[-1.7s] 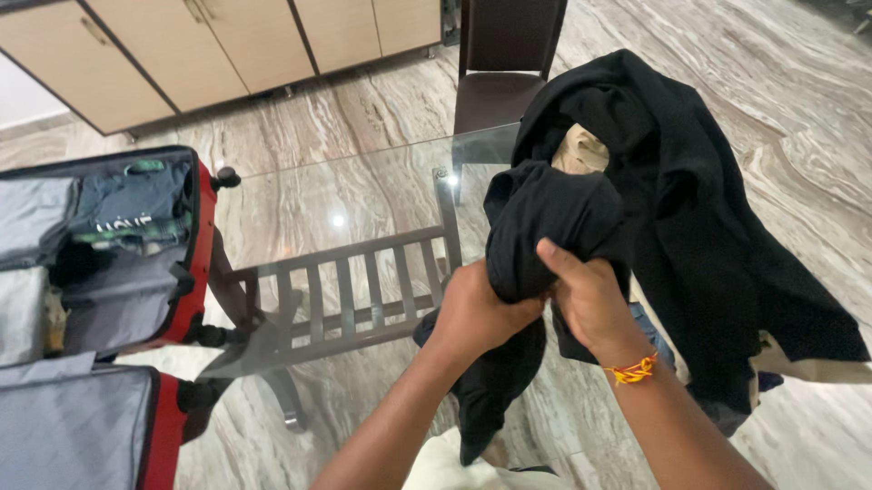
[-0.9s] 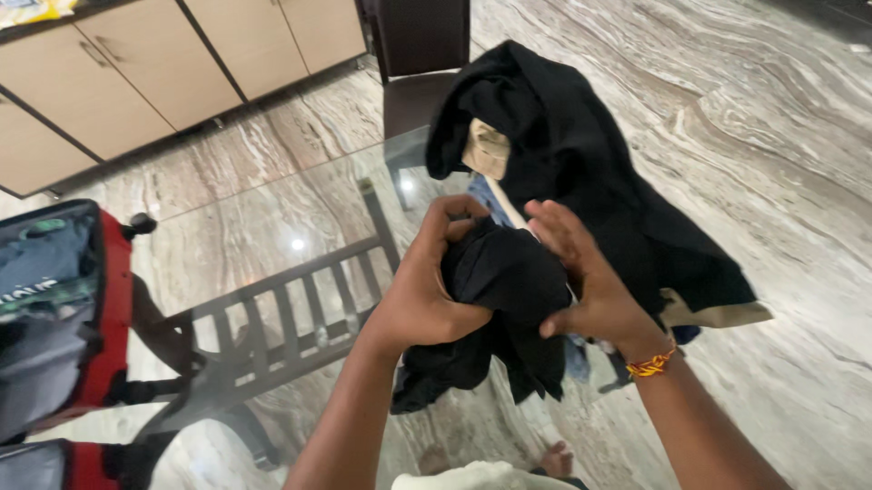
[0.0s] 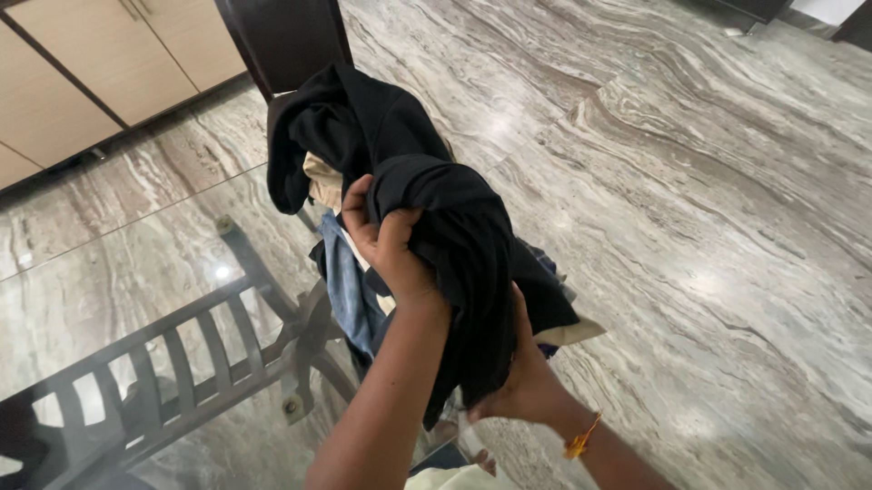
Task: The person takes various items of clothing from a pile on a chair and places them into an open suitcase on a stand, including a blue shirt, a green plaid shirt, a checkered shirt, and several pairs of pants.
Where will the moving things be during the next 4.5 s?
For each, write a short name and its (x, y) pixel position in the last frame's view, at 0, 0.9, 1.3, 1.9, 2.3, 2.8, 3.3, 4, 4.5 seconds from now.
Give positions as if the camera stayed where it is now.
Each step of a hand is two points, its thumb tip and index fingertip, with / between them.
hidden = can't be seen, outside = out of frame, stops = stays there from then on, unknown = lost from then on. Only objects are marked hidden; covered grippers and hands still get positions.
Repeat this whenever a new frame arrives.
black shirt: (466, 265) (441, 237) (452, 239) (446, 236) (436, 203) (411, 194) stops
left hand: (409, 211)/(370, 176) (376, 147)/(355, 114) (411, 182)/(388, 133) (405, 187)/(383, 146) (418, 225)/(389, 192) (337, 303)/(300, 290) (231, 437)/(201, 431) outside outside
right hand: (469, 420)/(517, 285) (439, 253)/(468, 192) (431, 272)/(440, 202) (428, 269)/(441, 203) (438, 240)/(448, 175) (389, 259)/(380, 244) (274, 345)/(264, 329) (36, 439)/(35, 423) (17, 449)/(22, 434)

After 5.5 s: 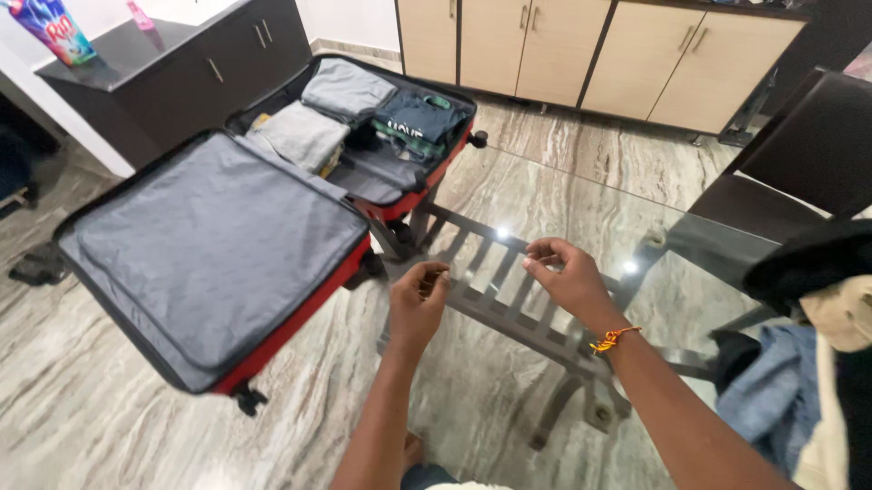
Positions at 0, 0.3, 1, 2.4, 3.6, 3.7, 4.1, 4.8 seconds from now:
navy blue MOVE shirt: (418, 120) (418, 120) (418, 120) (418, 120) (402, 146) (393, 137) (413, 153) (447, 191)
left hand: (445, 273)/(445, 268) (390, 220)/(392, 217) (398, 210)/(400, 209) (433, 145)/(437, 121) (388, 157)/(382, 148) (381, 144)/(366, 138) (384, 146)/(384, 108) (416, 214)/(424, 178)
right hand: (528, 262)/(530, 253) (468, 210)/(474, 204) (465, 205)/(482, 186) (434, 144)/(447, 138) (422, 151)/(429, 153) (426, 142)/(432, 145) (445, 162)/(448, 146) (482, 167)/(485, 149)

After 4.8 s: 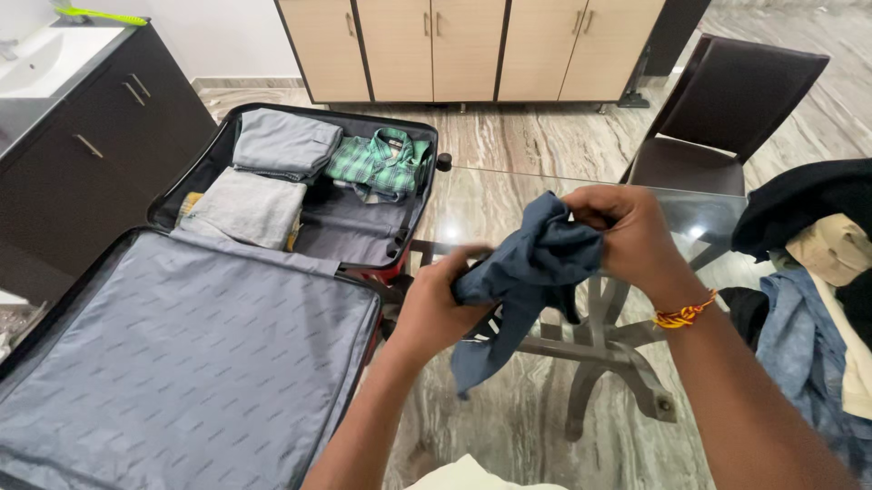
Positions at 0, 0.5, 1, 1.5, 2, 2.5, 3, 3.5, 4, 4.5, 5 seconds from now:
navy blue MOVE shirt: (529, 272) (545, 312) (621, 318) (611, 323) (645, 356) (755, 351) (863, 272) outside outside outside outside
left hand: (490, 303)/(485, 259) (508, 319)/(485, 284) (469, 339)/(458, 325) (435, 281)/(434, 265) (463, 265)/(465, 238) (573, 262)/(579, 250) (646, 242)/(672, 227) (767, 243)/(823, 228) outside outside outside
right hand: (555, 235)/(553, 216) (626, 224)/(634, 223) (816, 141)/(813, 144) outside outside outside outside outside outside outside outside

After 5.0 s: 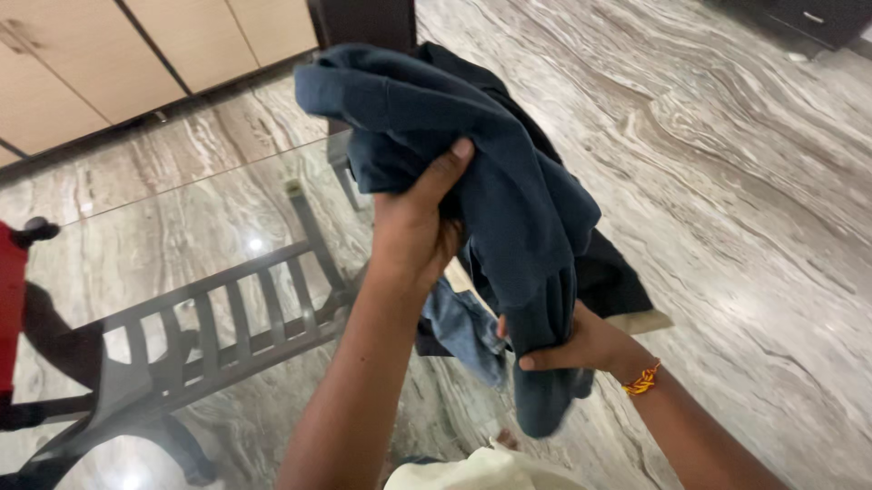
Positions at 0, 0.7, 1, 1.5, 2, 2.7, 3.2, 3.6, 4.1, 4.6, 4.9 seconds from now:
navy blue MOVE shirt: (504, 204) (529, 172) (513, 156) (501, 142) (489, 139) (484, 122) stops
left hand: (463, 148)/(445, 113) (465, 25)/(453, 33) outside (459, 24)/(433, 1) (495, 94)/(470, 75) (509, 141)/(497, 118) (444, 259)/(442, 255) (354, 323)/(350, 320) (190, 333)/(196, 328) (112, 335)/(118, 332) (75, 355)/(78, 349)
right hand: (525, 370)/(511, 326) (598, 323)/(600, 314) (597, 277)/(602, 268) (562, 245)/(568, 198) (542, 263)/(551, 212) (577, 218)/(577, 184) (522, 219)/(514, 194) (437, 247)/(423, 226) (280, 264)/(269, 247) (190, 293)/(179, 271) (155, 294)/(147, 273)

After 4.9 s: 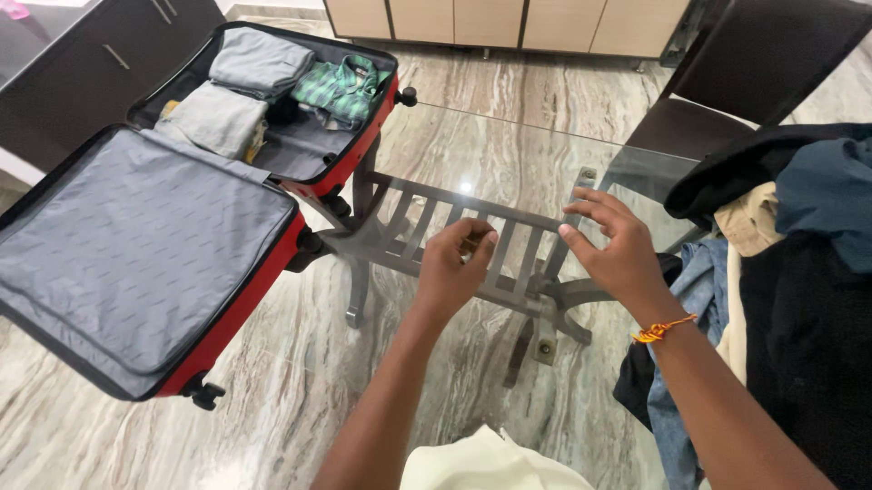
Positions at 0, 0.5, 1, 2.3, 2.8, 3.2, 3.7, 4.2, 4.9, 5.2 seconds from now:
green plaid shirt: (341, 88) (341, 88) (341, 88) (341, 88) (341, 88) (361, 103) (351, 92) (321, 90) (306, 157) (289, 161)
left hand: (495, 234)/(492, 230) (421, 235)/(417, 231) (300, 166)/(300, 167) (277, 156)/(277, 156) (346, 125)/(341, 115) (373, 127)/(356, 113) (358, 125)/(348, 118) (311, 91)/(301, 92) (293, 161)/(295, 138) (314, 187)/(316, 130)
right hand: (563, 231)/(566, 212) (483, 217)/(483, 196) (351, 153)/(353, 134) (303, 128)/(307, 113) (319, 97)/(323, 85) (370, 121)/(376, 113) (369, 133)/(374, 128) (354, 125)/(366, 115) (337, 87)/(339, 55) (268, 99)/(249, 77)

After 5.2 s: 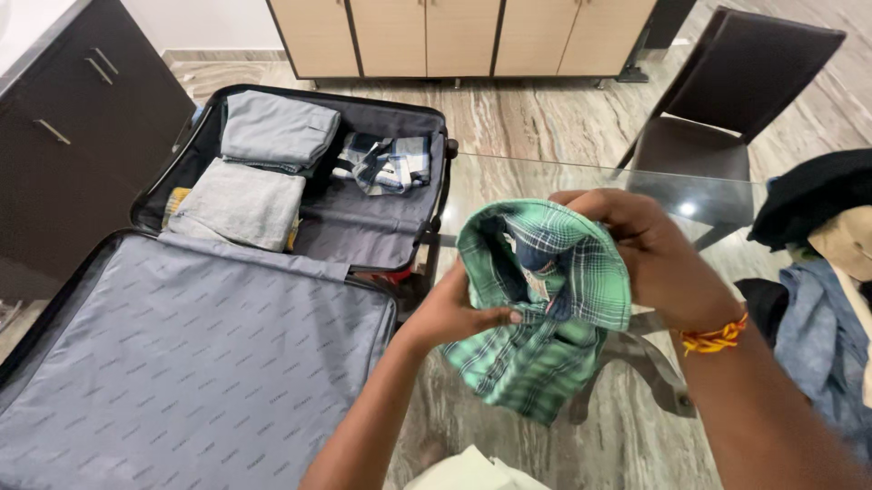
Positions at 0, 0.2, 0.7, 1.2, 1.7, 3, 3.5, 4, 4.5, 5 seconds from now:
green plaid shirt: (538, 306) (562, 323) (632, 336) (813, 292) (814, 329) outside outside outside outside outside
left hand: (517, 316)/(498, 243) (525, 302)/(528, 276) (566, 347)/(553, 251) (634, 249)/(634, 202) (583, 237)/(626, 204) outside outside outside outside outside
right hand: (572, 253)/(556, 230) (618, 233)/(599, 210) (774, 252)/(775, 217) outside outside outside outside outside outside outside

